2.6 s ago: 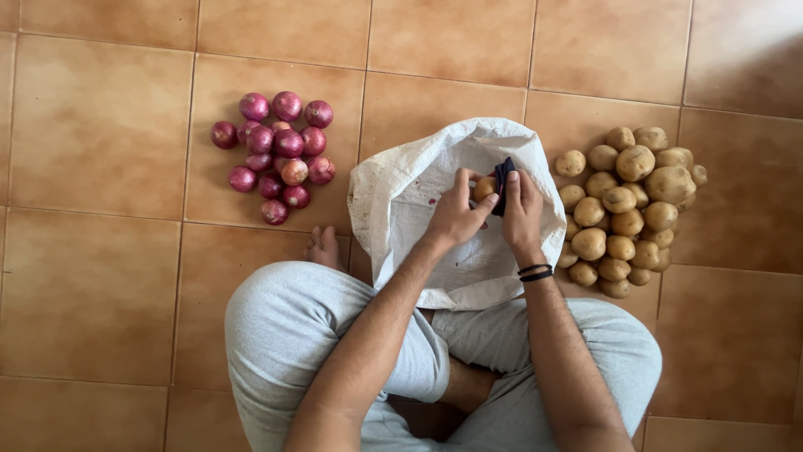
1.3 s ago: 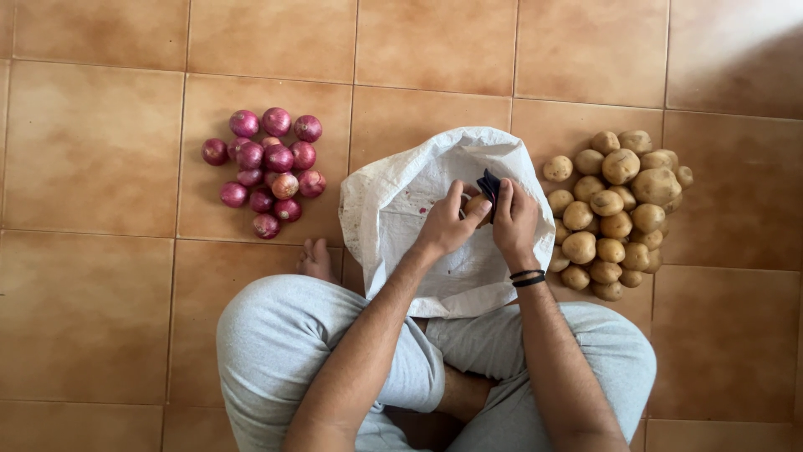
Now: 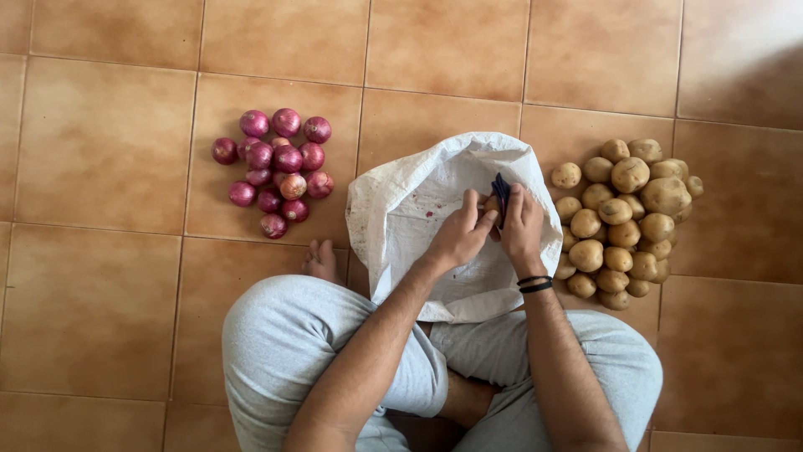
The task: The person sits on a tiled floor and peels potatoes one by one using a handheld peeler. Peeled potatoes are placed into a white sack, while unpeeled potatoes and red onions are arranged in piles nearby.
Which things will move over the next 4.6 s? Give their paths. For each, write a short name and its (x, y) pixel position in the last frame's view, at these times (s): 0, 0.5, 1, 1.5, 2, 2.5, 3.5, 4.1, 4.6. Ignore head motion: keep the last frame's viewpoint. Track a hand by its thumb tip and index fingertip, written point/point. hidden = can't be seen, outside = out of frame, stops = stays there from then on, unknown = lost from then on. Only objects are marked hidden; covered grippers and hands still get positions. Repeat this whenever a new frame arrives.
dark blue and red peeler: (501, 196) (502, 194) (500, 197) (502, 192) (501, 192) (513, 184) (672, 191) (756, 236) (723, 222)
small brown potato: (489, 207) (491, 210) (487, 209) (488, 203) (488, 208) (493, 204) (610, 188) (607, 149) (608, 144)
left hand: (495, 211)/(484, 203) (490, 207)/(482, 202) (498, 206)/(486, 210) (492, 204)/(481, 205) (499, 209)/(482, 205) (504, 206)/(492, 199) (625, 170)/(631, 173) (623, 165)/(622, 139) (643, 158)/(632, 122)
right hand: (518, 186)/(498, 202) (520, 183)/(501, 196) (523, 187)/(500, 197) (521, 184)/(499, 194) (518, 182)/(505, 198) (534, 181)/(513, 187) (699, 191)/(674, 188) (801, 236)/(768, 223) (762, 221)/(728, 205)

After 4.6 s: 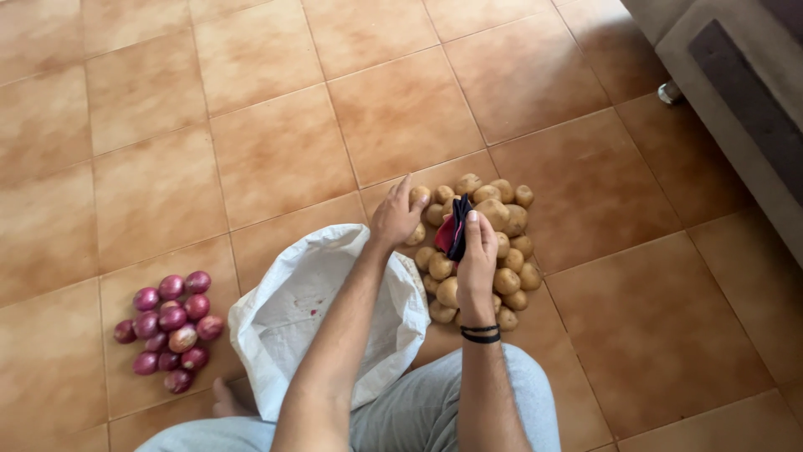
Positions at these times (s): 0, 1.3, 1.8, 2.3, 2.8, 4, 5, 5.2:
dark blue and red peeler: (454, 229) (332, 293) (366, 256) (352, 263) (340, 271) (403, 241) (372, 253) (375, 250)
white woven sack: (330, 318) (330, 318) (337, 316) (316, 312) (306, 313) (274, 329) stops
left hand: (424, 196)/(407, 174) (256, 275)/(254, 262) (245, 301)/(242, 275) (225, 286)/(214, 266) (219, 286)/(210, 260) (221, 281)/(210, 270) (319, 290)/(319, 290) (338, 307)/(333, 308)
right hand: (476, 215)/(453, 213) (328, 282)/(336, 279) (366, 241)/(373, 240) (352, 250)/(357, 248) (337, 260)/(344, 255) (406, 224)/(405, 226) (381, 261)/(363, 238) (383, 259)/(369, 239)

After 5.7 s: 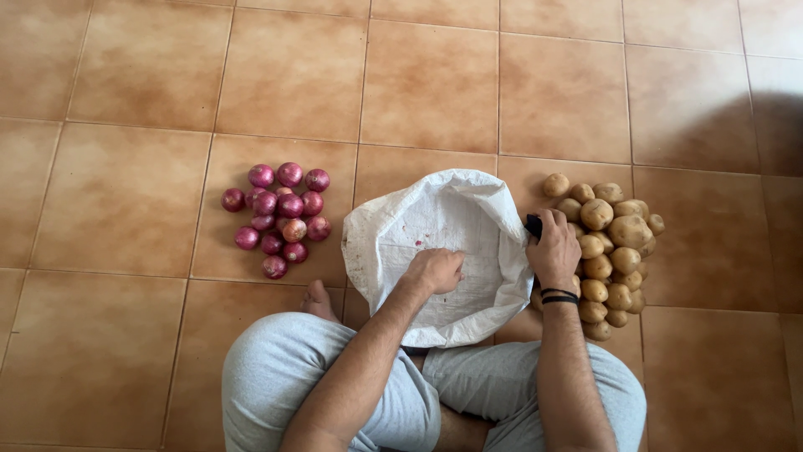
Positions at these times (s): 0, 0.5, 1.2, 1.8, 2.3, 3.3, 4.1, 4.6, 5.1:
dark blue and red peeler: (533, 226) (535, 226) (484, 238) (494, 243) (490, 236) (482, 229) (482, 238) stops
left hand: (463, 277)/(455, 271) (462, 277)/(454, 270) (472, 222)/(469, 236) (485, 250)/(473, 241) (475, 244)/(468, 235) (480, 238)/(469, 230) (471, 228)/(466, 227) (477, 230)/(476, 227) (478, 238)/(476, 228)
right hand: (536, 239)/(538, 214) (532, 236)/(540, 211) (469, 250)/(476, 218) (501, 236)/(494, 207) (488, 233)/(498, 212) (486, 232)/(488, 226) (486, 228)/(482, 217) (493, 226)/(482, 223) (489, 229)/(476, 229)

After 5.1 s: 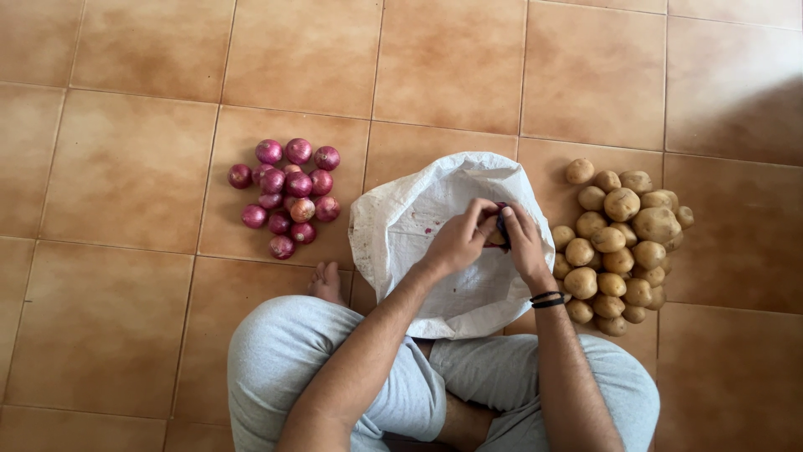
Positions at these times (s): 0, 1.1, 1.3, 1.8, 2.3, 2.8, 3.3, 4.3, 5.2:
left hand: (494, 221)/(492, 210) (503, 225)/(498, 211) (504, 223)/(494, 210) (511, 246)/(507, 219) (503, 229)/(501, 211) (509, 247)/(503, 216) (497, 225)/(490, 226) (493, 220)/(489, 214) (495, 223)/(492, 221)
right hand: (506, 211)/(492, 210) (527, 202)/(505, 214) (525, 203)/(503, 214) (526, 200)/(505, 221) (531, 199)/(505, 213) (527, 205)/(508, 219) (508, 207)/(497, 228) (516, 204)/(498, 217) (517, 207)/(502, 223)

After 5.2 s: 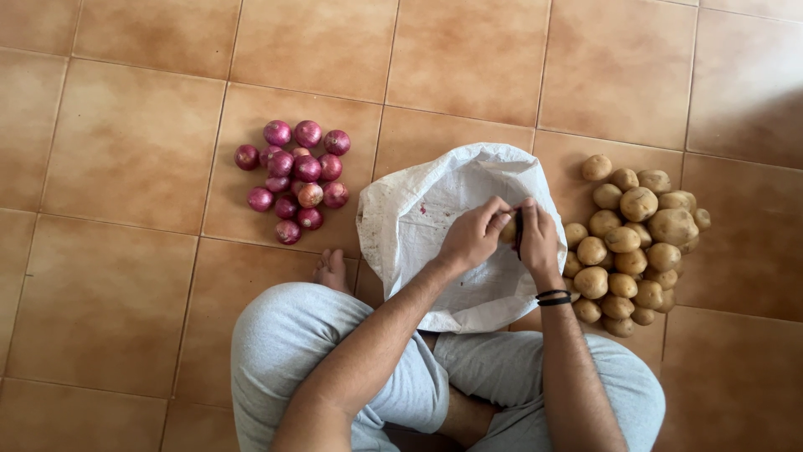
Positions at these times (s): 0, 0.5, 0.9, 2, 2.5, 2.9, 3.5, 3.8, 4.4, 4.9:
left hand: (508, 216)/(504, 213) (519, 230)/(507, 214) (522, 230)/(509, 223) (514, 225)/(504, 216) stops
right hand: (530, 200)/(513, 215) (547, 195)/(530, 215) (536, 200)/(516, 215) (524, 202)/(516, 212) (520, 204)/(514, 213) stops

